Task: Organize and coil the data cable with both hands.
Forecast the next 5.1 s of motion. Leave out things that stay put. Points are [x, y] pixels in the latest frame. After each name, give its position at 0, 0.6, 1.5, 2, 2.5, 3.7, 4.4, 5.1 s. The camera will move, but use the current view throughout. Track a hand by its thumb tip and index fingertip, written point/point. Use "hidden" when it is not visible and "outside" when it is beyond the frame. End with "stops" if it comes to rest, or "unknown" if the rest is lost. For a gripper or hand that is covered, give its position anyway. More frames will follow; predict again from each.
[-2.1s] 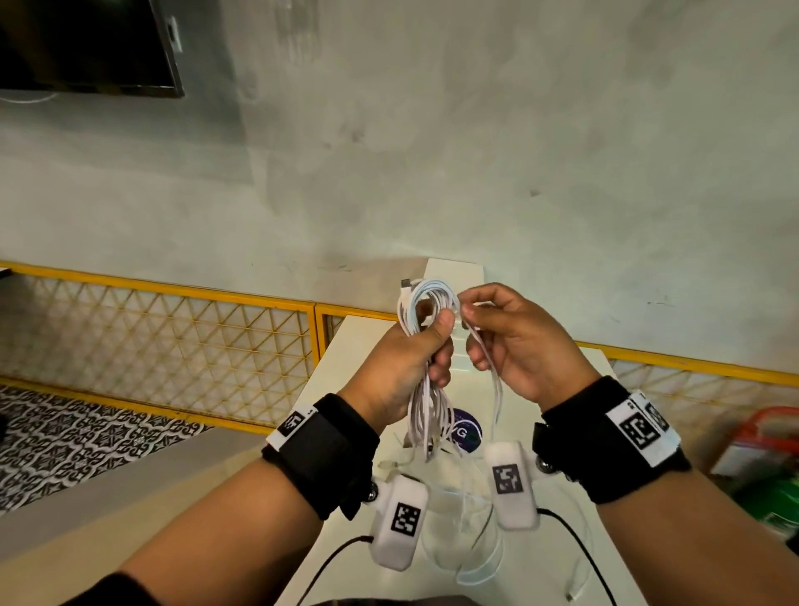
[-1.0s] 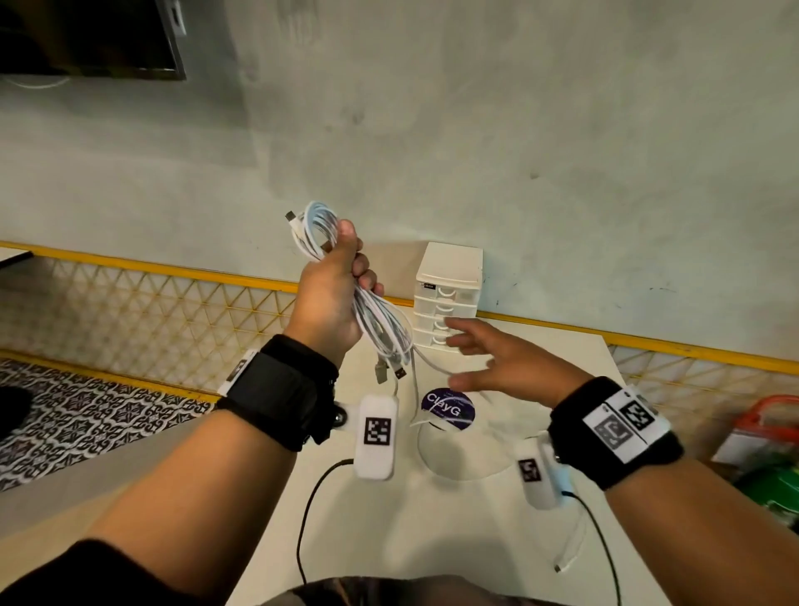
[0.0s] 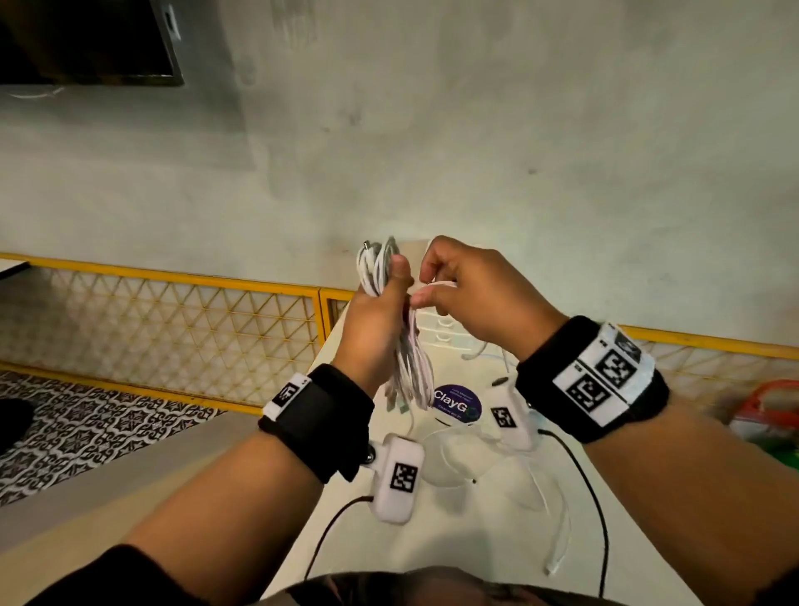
white data cable bundle: [397, 322] [410, 339] [426, 327] [414, 303] [401, 282] [213, 197] [316, 240] [324, 245]
left hand: [401, 254]/[419, 287] [447, 314]/[438, 304] [422, 269]/[451, 290] [437, 257]/[435, 273] [421, 266]/[419, 267] [233, 157]/[236, 178] [333, 201]/[337, 225] [323, 200]/[336, 226]
right hand: [408, 297]/[421, 284] [441, 272]/[436, 279] [429, 296]/[444, 310] [404, 376]/[398, 350] [401, 380]/[402, 322] [560, 450]/[584, 473] [565, 348]/[583, 323] [439, 337]/[446, 326]

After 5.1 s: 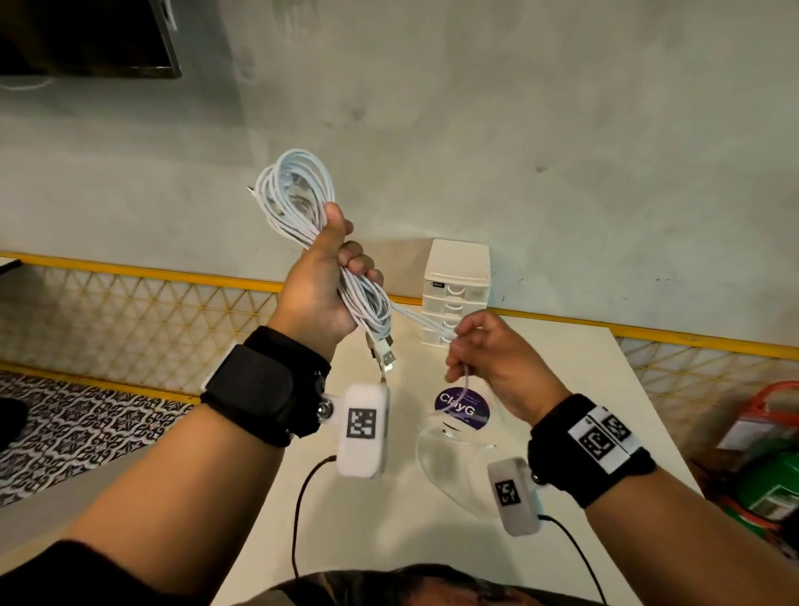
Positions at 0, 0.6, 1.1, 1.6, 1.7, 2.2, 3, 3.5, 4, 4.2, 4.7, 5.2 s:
white data cable bundle: [332, 250] [417, 298] [405, 316] [430, 318] [437, 315] [437, 322] [428, 313] [381, 256] [442, 313] [408, 299] [403, 304] [364, 287]
left hand: [331, 203]/[345, 231] [420, 250]/[448, 298] [438, 309]/[426, 316] [463, 297]/[444, 331] [475, 302]/[453, 336] [476, 324]/[467, 340] [450, 280]/[464, 285] [399, 227]/[398, 239] [483, 323]/[484, 314] [446, 296]/[437, 294] [432, 275]/[436, 302] [373, 256]/[398, 269]
right hand: [451, 345]/[459, 335] [421, 296]/[457, 270] [461, 284]/[439, 288] [482, 234]/[468, 224] [447, 284]/[442, 253] [437, 281]/[440, 263] [452, 310]/[469, 312] [448, 371]/[426, 373] [464, 298]/[487, 294] [493, 288]/[486, 303] [450, 245]/[426, 224] [405, 315]/[414, 311]

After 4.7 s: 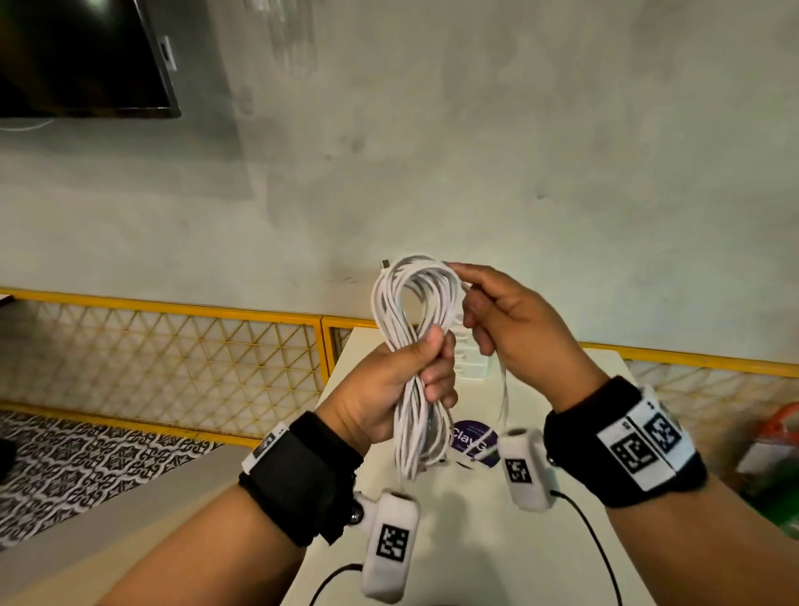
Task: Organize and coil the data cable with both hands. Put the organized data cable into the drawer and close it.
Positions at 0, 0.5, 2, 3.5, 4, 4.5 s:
white data cable bundle: [417, 359] [373, 337] [339, 345] [464, 370] [501, 371] [483, 323]
small translucent plastic drawer: [457, 338] [457, 338] [457, 338] [457, 338] [456, 336] [453, 357]
left hand: [449, 330]/[452, 355] [382, 305]/[409, 318] [351, 327]/[362, 328] [455, 332]/[459, 355] [457, 334]/[464, 335] [453, 378]/[458, 388]
right hand: [463, 292]/[439, 273] [416, 363]/[425, 359] [341, 409]/[341, 361] [487, 402]/[486, 389] [507, 396]/[507, 392] [488, 342]/[490, 335]

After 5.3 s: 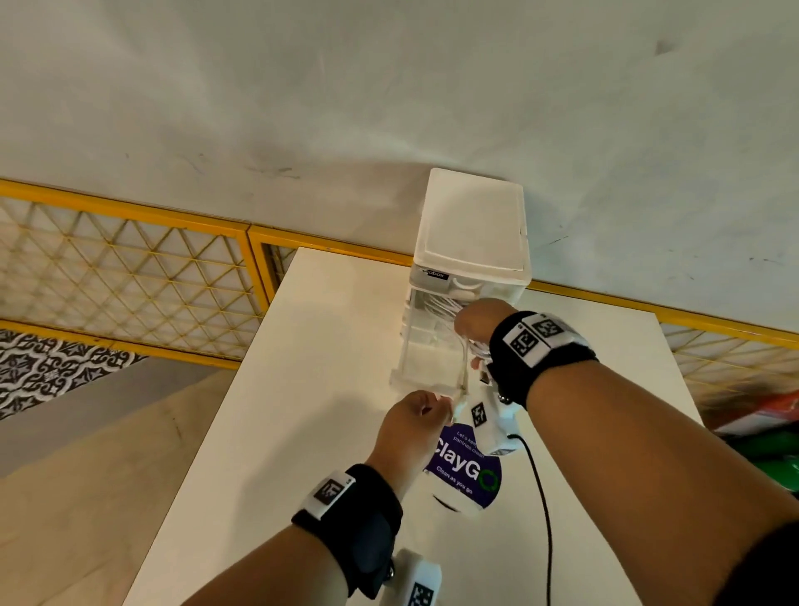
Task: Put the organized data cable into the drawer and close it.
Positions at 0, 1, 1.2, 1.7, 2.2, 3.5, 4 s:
white data cable bundle: [459, 316] [454, 318] [464, 317] [457, 319] [455, 335] hidden [472, 307]
small translucent plastic drawer: [439, 350] [440, 346] [441, 346] [442, 348] [453, 349] [461, 314] [465, 314]
left hand: [446, 400]/[446, 419] [443, 389]/[456, 399] [442, 389]/[453, 397] [450, 395]/[464, 406] [438, 341]/[444, 343] [454, 330]/[468, 299] [455, 307]/[448, 249]
right hand: [458, 326]/[457, 322] [477, 335]/[477, 347] [483, 326]/[483, 337] [465, 334]/[461, 347] [417, 307]/[439, 321] [482, 341]/[459, 307] [483, 327]/[515, 256]

